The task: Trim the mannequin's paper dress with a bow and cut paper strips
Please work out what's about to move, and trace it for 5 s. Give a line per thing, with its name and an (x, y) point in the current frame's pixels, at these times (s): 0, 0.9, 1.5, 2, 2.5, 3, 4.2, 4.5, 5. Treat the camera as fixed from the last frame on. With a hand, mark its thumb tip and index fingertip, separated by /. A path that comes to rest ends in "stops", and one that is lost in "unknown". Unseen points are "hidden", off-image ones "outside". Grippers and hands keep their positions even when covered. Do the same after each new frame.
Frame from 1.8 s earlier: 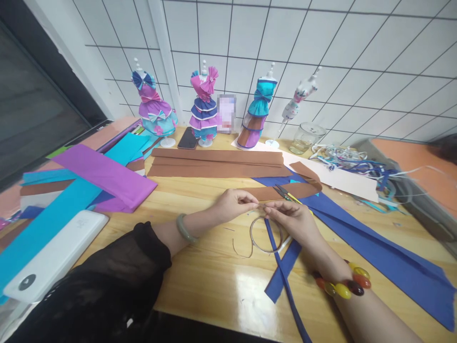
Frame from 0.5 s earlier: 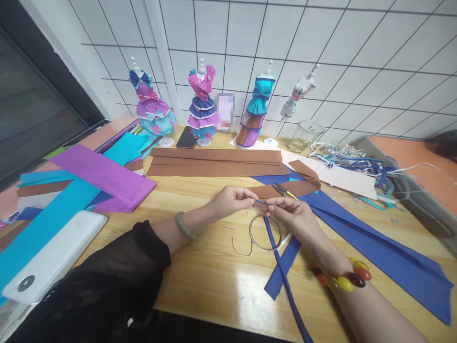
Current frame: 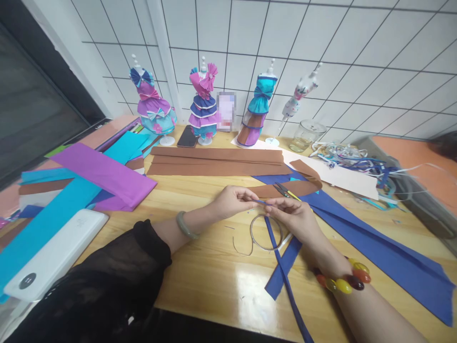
left hand: (260, 207)/(259, 200) (260, 205)/(259, 200) (262, 207)/(262, 198) (261, 207)/(263, 201) (260, 209)/(263, 207) (260, 210)/(262, 209) (262, 205)/(261, 204) stops
right hand: (266, 209)/(266, 205) (268, 208)/(265, 203) (272, 205)/(272, 199) (273, 212)/(268, 198) (270, 212)/(271, 194) (271, 213)/(266, 209) (274, 209)/(270, 206) stops

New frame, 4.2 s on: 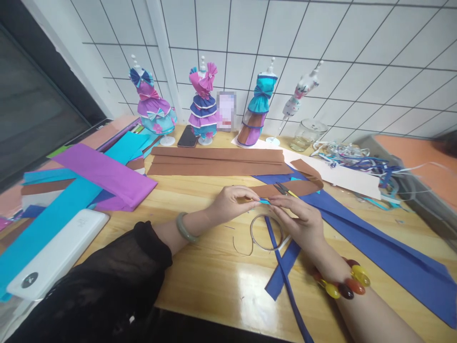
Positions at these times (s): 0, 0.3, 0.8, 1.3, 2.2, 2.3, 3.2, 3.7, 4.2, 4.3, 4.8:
left hand: (262, 205)/(261, 204) (261, 204)/(260, 203) (261, 205)/(260, 205) (261, 206)/(258, 206) (261, 207)/(261, 210) (260, 208)/(260, 212) (264, 215)/(268, 206) (262, 211)/(263, 207) (261, 210)/(262, 210) (260, 210)/(262, 209) (259, 206)/(259, 207)
right hand: (274, 209)/(270, 206) (273, 207)/(271, 205) (273, 208)/(271, 206) (275, 209)/(272, 208) (271, 213)/(266, 208) (270, 214)/(266, 209) (273, 210)/(270, 206) (272, 210)/(271, 205) (267, 213)/(261, 204) stops

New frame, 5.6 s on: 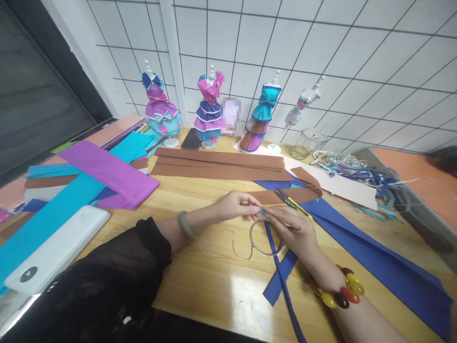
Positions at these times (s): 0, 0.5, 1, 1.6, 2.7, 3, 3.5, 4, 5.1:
left hand: (262, 212)/(262, 210) (263, 209)/(262, 209) (262, 207)/(262, 208) (263, 208)/(261, 207) (262, 214)/(263, 209) (263, 215)/(263, 210) (265, 217)/(265, 200) (264, 216)/(265, 199) (261, 215)/(263, 214)

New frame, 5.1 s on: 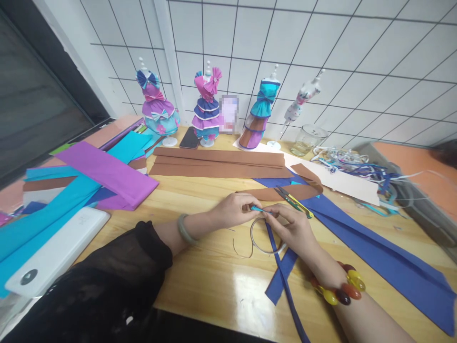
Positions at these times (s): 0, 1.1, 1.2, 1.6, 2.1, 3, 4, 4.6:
left hand: (261, 213)/(263, 212) (257, 207)/(259, 207) stops
right hand: (267, 215)/(262, 213) (267, 212)/(267, 200) (268, 211)/(268, 200) (270, 210)/(268, 205) (269, 212)/(264, 210) (269, 212)/(265, 210) (272, 209)/(271, 211) (273, 208)/(273, 209)

